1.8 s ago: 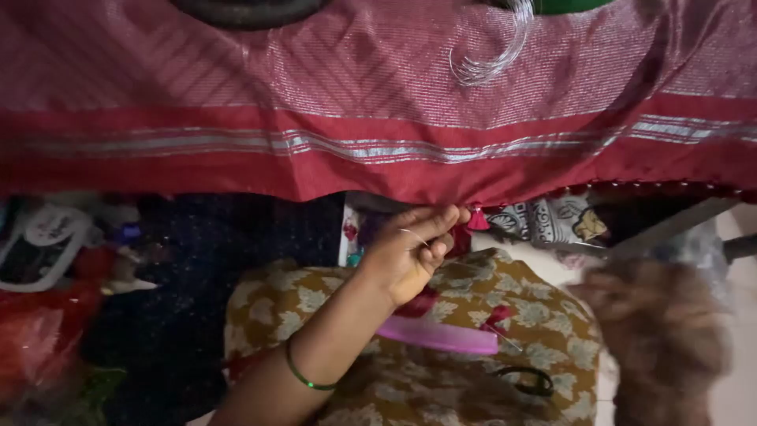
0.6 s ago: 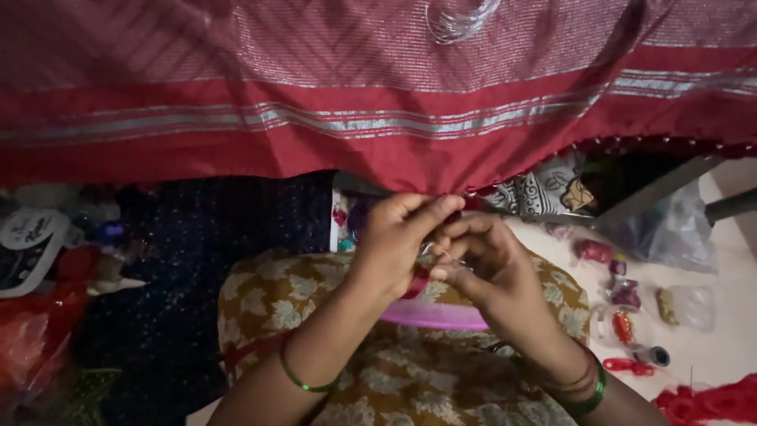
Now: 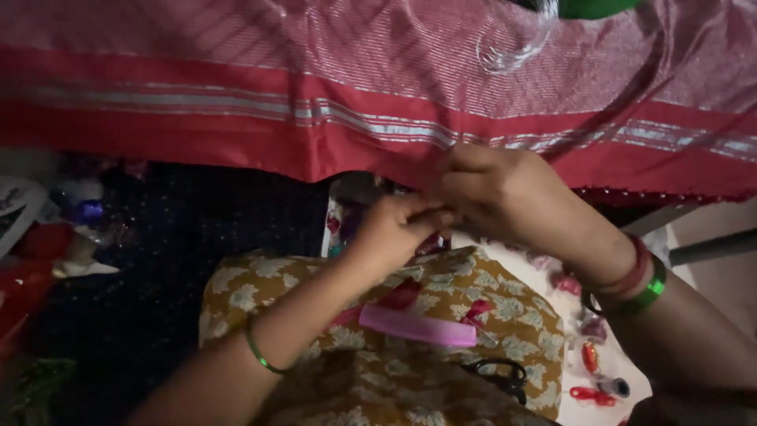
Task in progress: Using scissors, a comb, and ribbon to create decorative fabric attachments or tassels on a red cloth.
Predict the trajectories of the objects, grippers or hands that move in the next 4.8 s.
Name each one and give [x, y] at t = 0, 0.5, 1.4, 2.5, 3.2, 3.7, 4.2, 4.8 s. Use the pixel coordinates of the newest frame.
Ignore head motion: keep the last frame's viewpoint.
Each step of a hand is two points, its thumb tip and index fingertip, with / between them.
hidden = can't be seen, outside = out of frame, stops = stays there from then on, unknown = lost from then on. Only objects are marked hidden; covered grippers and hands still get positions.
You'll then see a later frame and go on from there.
red cloth with silver stripes: [414, 90] [391, 84] [411, 85] [410, 93] [414, 91] [415, 89] [407, 91] [407, 96]
short silver thread: hidden hidden hidden hidden [437, 218] [431, 203] [434, 208] [447, 228]
left hand: [449, 218]/[454, 205] [423, 212]/[420, 204] [415, 218]/[414, 213] [440, 220]/[436, 214] [434, 214]/[433, 218] [414, 197]/[412, 202] [427, 210]/[422, 201] [441, 230]/[438, 222]
right hand: [442, 206]/[438, 189] [428, 179]/[416, 169] [434, 187]/[422, 179] [461, 200]/[459, 181] [455, 211]/[449, 210] [451, 212]/[451, 213] [447, 217]/[451, 214] [461, 226]/[464, 218]

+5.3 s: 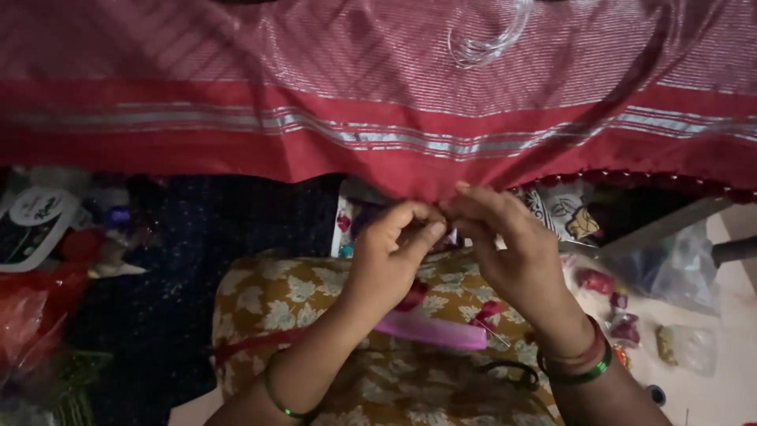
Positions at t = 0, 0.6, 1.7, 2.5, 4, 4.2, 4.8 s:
red cloth with silver stripes: [402, 95] [394, 98] [390, 99] [412, 104] stops
needle with crimson thread bundle: hidden hidden hidden hidden [418, 246] [416, 249] [415, 229]
short silver thread: [445, 234] [440, 235] [439, 229] [461, 230] [464, 246] [459, 241] [442, 225]
left hand: [440, 228]/[441, 226] [432, 235]/[434, 232] [423, 245]/[428, 230] [448, 240]/[447, 229] [451, 250]/[448, 242] [455, 253]/[452, 241] [427, 228]/[418, 228]
right hand: [462, 222]/[457, 196] [456, 236]/[454, 220] [469, 239]/[460, 225] [472, 258]/[468, 241] [481, 253]/[485, 234] [473, 248]/[473, 241] [470, 241]/[477, 240]

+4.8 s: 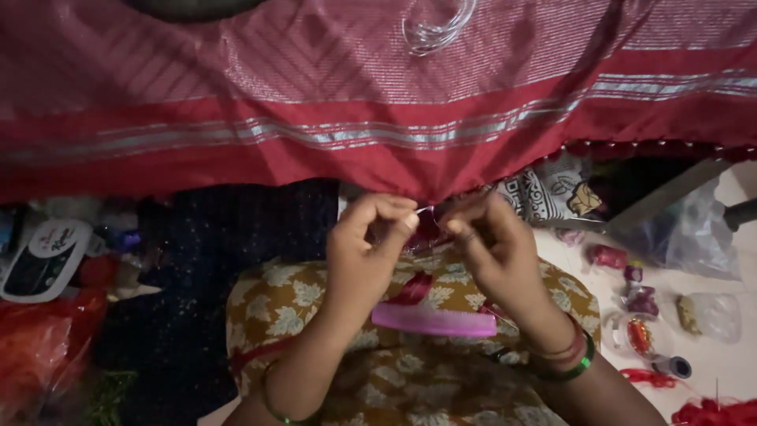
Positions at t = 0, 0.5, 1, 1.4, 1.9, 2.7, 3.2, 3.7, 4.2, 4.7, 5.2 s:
red cloth with silver stripes: [384, 92] [380, 147] [369, 114] [347, 88] [334, 89] [335, 89] [326, 91] [327, 92] [331, 85] [344, 77] [347, 77]
black-handled scissors: [493, 351] [493, 351] [570, 396] [520, 292] [513, 276] [520, 246] [531, 240] [515, 228] [512, 220] [549, 230] [510, 214]
needle with crimson thread bundle: [401, 219] [402, 204] hidden hidden hidden hidden [387, 192] [386, 193] [384, 195] [399, 192] [403, 193]
short silver thread: [426, 211] [399, 209] [405, 191] [389, 203] [369, 202] hidden hidden hidden hidden hidden hidden
left hand: [411, 215]/[402, 216] [394, 224]/[391, 221] [399, 204]/[391, 199] [377, 189]/[370, 199] [364, 171]/[363, 174] [382, 181]/[383, 179] [355, 156]/[366, 173] [375, 181]/[379, 181] [372, 188]/[378, 187] [406, 169]/[405, 181] [400, 190]/[407, 191]
right hand: [456, 224]/[462, 221] [506, 329]/[503, 325] [599, 414]/[586, 403] [571, 354]/[569, 344] [544, 331]/[563, 321] [549, 294]/[561, 281] [582, 287]/[566, 259] [555, 279]/[559, 255] [541, 271]/[557, 233] [589, 289]/[602, 232] [524, 260]/[544, 213]

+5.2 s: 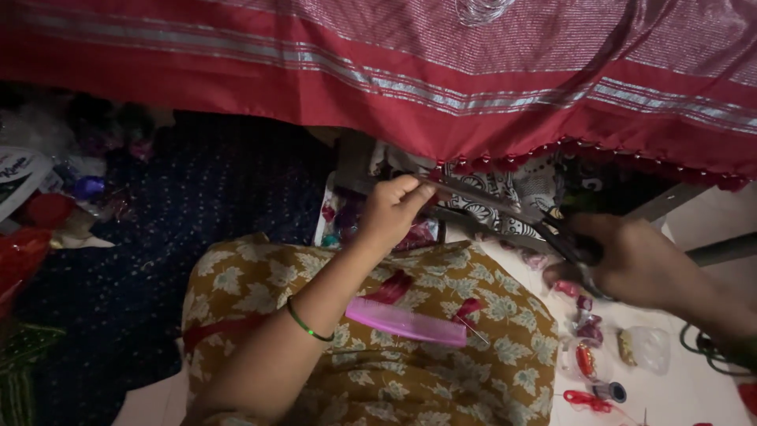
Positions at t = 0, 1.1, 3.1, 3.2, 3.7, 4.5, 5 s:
black-handled scissors: [546, 230] [525, 308] hidden [520, 388] [555, 251] [566, 246] [583, 254]
needle with crimson thread bundle: [429, 193] hidden [507, 313] stops
left hand: [432, 189]/[436, 191] [397, 201]/[404, 201] [415, 150]/[426, 158] [423, 157]/[431, 166] [442, 176]/[449, 174] [442, 181]/[448, 187] [439, 170]/[445, 169]
right hand: [543, 277]/[566, 237] [541, 351]/[528, 322] unknown

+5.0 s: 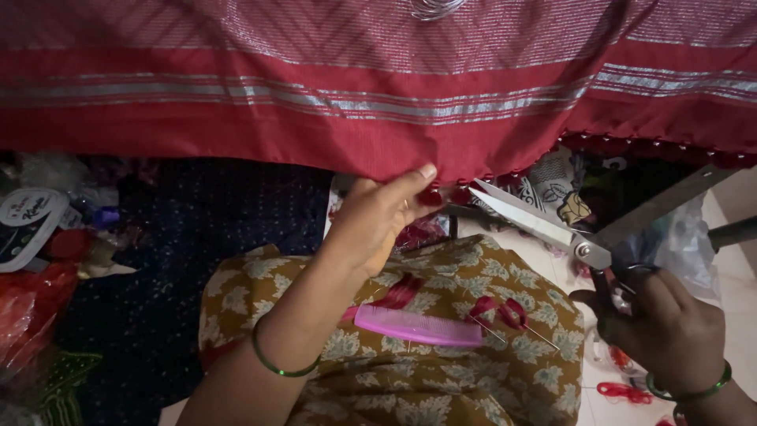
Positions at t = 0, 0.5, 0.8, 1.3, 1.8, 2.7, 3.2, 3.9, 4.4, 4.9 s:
red cloth with silver stripes: [384, 76] [382, 77] [381, 78] [380, 80] [400, 79] [420, 89] [343, 93] stops
black-handled scissors: [587, 252] [580, 251] [580, 245] [590, 252] [526, 378] [506, 379] stops
needle with crimson thread bundle: [481, 310] [481, 310] [481, 310] [481, 310] [481, 310] [481, 310] [481, 310] [481, 310] [481, 310] [467, 302]
left hand: [424, 173]/[431, 172] [421, 167]/[438, 177] [422, 167]/[434, 178] [421, 170]/[436, 173] [421, 181]/[429, 171] [280, 159]/[313, 177] [324, 179]/[339, 167] [297, 337]/[292, 315] [429, 324]/[435, 304] [449, 303]/[461, 296]
right hand: [593, 307]/[625, 283] [601, 303]/[623, 274] [607, 301]/[625, 272] [606, 305]/[629, 285] [572, 422]/[559, 381] outside unknown

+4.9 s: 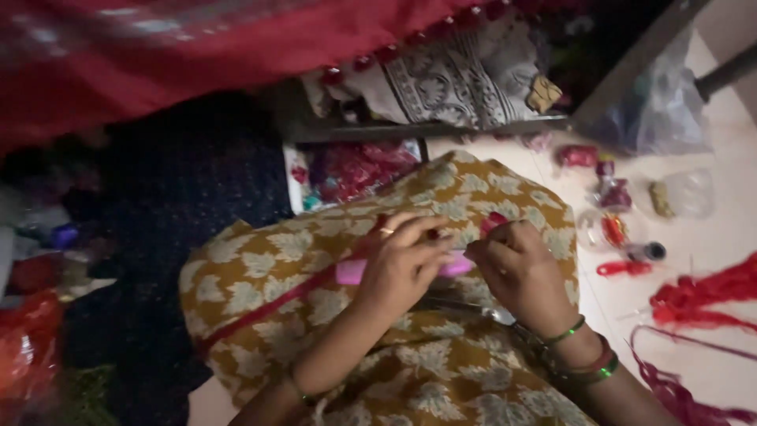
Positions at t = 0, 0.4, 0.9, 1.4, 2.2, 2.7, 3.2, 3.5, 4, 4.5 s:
red cloth with silver stripes: [213, 41] [213, 41] [213, 41] [213, 41] [213, 41] [303, 5] [294, 20] [293, 18] [285, 5] [314, 15]
needle with crimson thread bundle: [455, 245] [424, 227] [407, 227] [426, 199] [446, 183] [417, 180] [411, 190] [413, 192] [413, 179] [412, 159]
left hand: [437, 251]/[448, 240] [427, 233]/[430, 230] [411, 235]/[419, 236] [407, 209]/[407, 188] [426, 193]/[418, 177] [392, 159]/[396, 153] [392, 176]/[400, 175] [393, 178]/[401, 177] [388, 160]/[412, 183] [394, 154]/[396, 189]
right hand: [484, 252]/[481, 243] [451, 181]/[450, 178] [441, 169]/[428, 168] [438, 179]/[435, 172] [452, 174]/[449, 172] [431, 163]/[419, 167] [437, 171]/[417, 169] [435, 167]/[419, 170] [414, 181]/[409, 158] [442, 151]/[445, 143]

